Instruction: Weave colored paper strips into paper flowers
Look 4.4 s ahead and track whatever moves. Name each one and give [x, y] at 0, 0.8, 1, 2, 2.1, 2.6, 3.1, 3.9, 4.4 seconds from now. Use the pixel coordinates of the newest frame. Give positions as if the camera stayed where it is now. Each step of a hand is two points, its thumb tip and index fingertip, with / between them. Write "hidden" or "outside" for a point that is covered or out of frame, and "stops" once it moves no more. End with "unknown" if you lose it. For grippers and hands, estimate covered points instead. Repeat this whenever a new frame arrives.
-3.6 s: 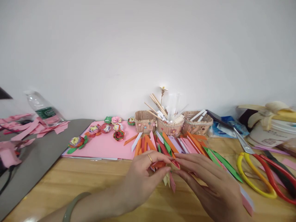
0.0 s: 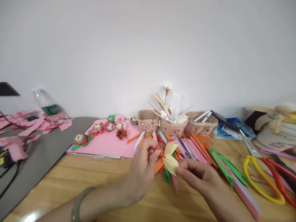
yellow and orange paper flower: [168, 160] [178, 174] [175, 172] [175, 176] [175, 177] [177, 179] [175, 188] [173, 193] [171, 202]
left hand: [156, 149]/[158, 151] [169, 156]/[166, 157] [173, 163]/[172, 158] [174, 168]/[175, 165] [174, 169]/[175, 165] [176, 170]/[176, 168] [181, 177]/[173, 170] [180, 173]/[174, 171] [180, 184]/[174, 176]
right hand: [173, 166]/[179, 185] [181, 160]/[179, 166] [182, 166]/[177, 163] [185, 169]/[181, 168] [183, 169]/[180, 169] [181, 171]/[187, 181] [176, 174]/[185, 178] [176, 174]/[179, 179] [177, 180]/[178, 190]

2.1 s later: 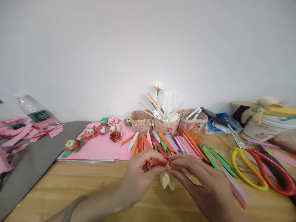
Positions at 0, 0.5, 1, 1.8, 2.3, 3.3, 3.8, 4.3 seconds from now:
yellow and orange paper flower: [166, 175] [168, 176] [166, 186] [164, 191] [162, 200] [164, 183] [165, 182] [163, 180]
left hand: [165, 167]/[166, 163] [166, 168]/[167, 166] [171, 174]/[164, 168] [170, 171]/[165, 169] [170, 181]/[165, 174] [165, 171]/[163, 169] [166, 172]/[161, 171] [165, 162]/[168, 161]
right hand: [173, 166]/[171, 166] [170, 168]/[177, 177] [167, 172]/[175, 175] [166, 172]/[170, 177] [168, 178]/[169, 187] [172, 171]/[173, 181] [172, 171]/[172, 181] [173, 171]/[168, 172]

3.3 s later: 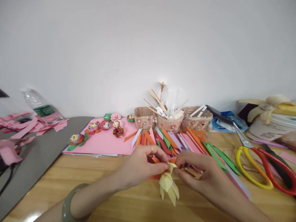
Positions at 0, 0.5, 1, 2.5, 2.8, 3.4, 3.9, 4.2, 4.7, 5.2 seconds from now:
yellow and orange paper flower: [168, 178] [169, 177] [167, 175] [164, 158] [165, 155] [170, 169] [164, 162] [162, 164] [163, 169] [164, 168]
left hand: [170, 167]/[167, 165] [171, 168]/[165, 167] [170, 158]/[172, 157] [155, 144]/[157, 145] [158, 139]/[156, 144] [173, 160]/[168, 154] [164, 149]/[164, 152] [164, 147]/[158, 150] [168, 157]/[162, 155] [167, 158]/[165, 154]
right hand: [176, 167]/[178, 177] [176, 167]/[176, 176] [177, 167]/[172, 168] [170, 164]/[177, 182] [186, 147]/[182, 148] [172, 157]/[166, 158] [174, 167]/[169, 167] [170, 169]/[168, 170] [171, 173]/[170, 178] [174, 172]/[168, 171]

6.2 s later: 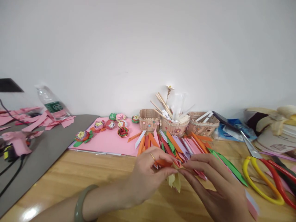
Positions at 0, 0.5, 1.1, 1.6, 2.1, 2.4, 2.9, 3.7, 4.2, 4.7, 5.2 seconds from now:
yellow and orange paper flower: [173, 172] [174, 183] [172, 188] [174, 190] [174, 182] [173, 179] [174, 177] [172, 164] [170, 162] [170, 159] [172, 170]
left hand: [176, 169]/[173, 165] [181, 176]/[169, 168] [177, 174]/[170, 169] [176, 172]/[172, 168] [172, 166]/[174, 169] [172, 166]/[171, 166] [172, 162]/[177, 159] [169, 155]/[172, 160] [166, 151]/[167, 155] [165, 149]/[166, 151] [170, 160]/[173, 164]
right hand: [187, 167]/[184, 170] [179, 168]/[184, 177] [178, 170]/[182, 180] [182, 171]/[183, 181] [184, 169]/[180, 173] [183, 167]/[179, 173] [183, 169]/[180, 173] [174, 166]/[179, 185] [175, 167]/[179, 187] [192, 161]/[194, 173] [196, 184]/[175, 173]

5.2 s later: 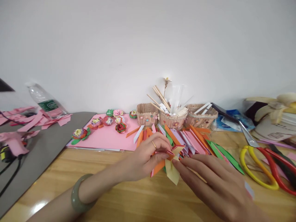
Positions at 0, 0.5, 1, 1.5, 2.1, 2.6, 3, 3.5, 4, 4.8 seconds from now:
yellow and orange paper flower: [170, 162] [170, 168] [167, 175] [166, 177] [167, 177] [168, 178] [166, 171] [166, 156] [169, 167] [173, 164]
left hand: [167, 153]/[171, 157] [170, 156]/[172, 160] [175, 161]/[170, 159] [174, 160]/[170, 160] [173, 163]/[170, 162] [173, 165]/[171, 164] [170, 158]/[169, 158] [168, 144]/[164, 145] [164, 163]/[164, 159] [175, 161]/[172, 156]
right hand: [193, 175]/[173, 165] [185, 172]/[173, 169] [176, 169]/[175, 179] [174, 170]/[172, 176] [177, 171]/[179, 181] [174, 167]/[174, 183] [180, 166]/[173, 167] [184, 175]/[172, 170] [177, 155]/[174, 160] [181, 159]/[176, 158]

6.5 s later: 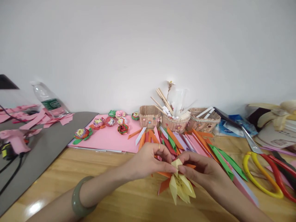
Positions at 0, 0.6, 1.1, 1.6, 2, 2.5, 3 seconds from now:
yellow and orange paper flower: [178, 179] [175, 178] [175, 174] [175, 175] [177, 171] [176, 159] [175, 159]
left hand: [180, 172]/[170, 164] [178, 168]/[172, 162] [172, 160]/[175, 164] [174, 165]/[172, 165] [174, 163]/[173, 163] [177, 159]/[174, 158] [172, 153]/[171, 155]
right hand: [177, 165]/[177, 170] [178, 166]/[177, 170] [180, 163]/[179, 168] [179, 165]/[177, 170] [183, 165]/[178, 165] [193, 157]/[190, 154] [180, 157]/[185, 172]

